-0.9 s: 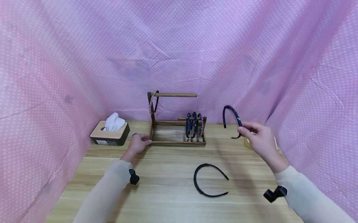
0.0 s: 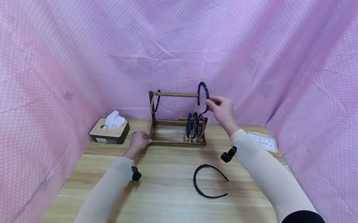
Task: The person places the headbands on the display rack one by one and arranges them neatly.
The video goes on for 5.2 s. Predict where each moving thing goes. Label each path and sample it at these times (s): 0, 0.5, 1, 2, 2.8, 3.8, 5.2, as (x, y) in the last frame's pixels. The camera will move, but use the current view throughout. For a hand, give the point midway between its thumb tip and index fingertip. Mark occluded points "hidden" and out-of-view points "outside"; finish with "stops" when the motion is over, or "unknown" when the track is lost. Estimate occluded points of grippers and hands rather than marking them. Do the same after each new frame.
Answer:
black toothed headband: (204, 97) (181, 97) (169, 101) (163, 102) stops
right hand: (206, 99) (182, 98) (166, 102) (161, 104) (177, 125) (203, 184) (196, 193)

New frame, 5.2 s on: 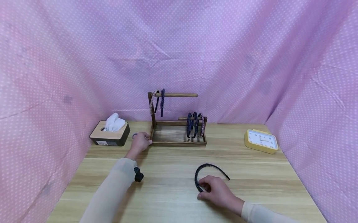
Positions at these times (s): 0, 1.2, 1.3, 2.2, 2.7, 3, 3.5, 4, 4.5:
black toothed headband: (211, 178) (208, 166) (209, 165) (217, 121) (208, 102) (200, 100) (182, 99) (174, 100) (172, 102)
right hand: (197, 193) (205, 175) (208, 171) (224, 124) (210, 103) (200, 100) (181, 100) (172, 101) (170, 104)

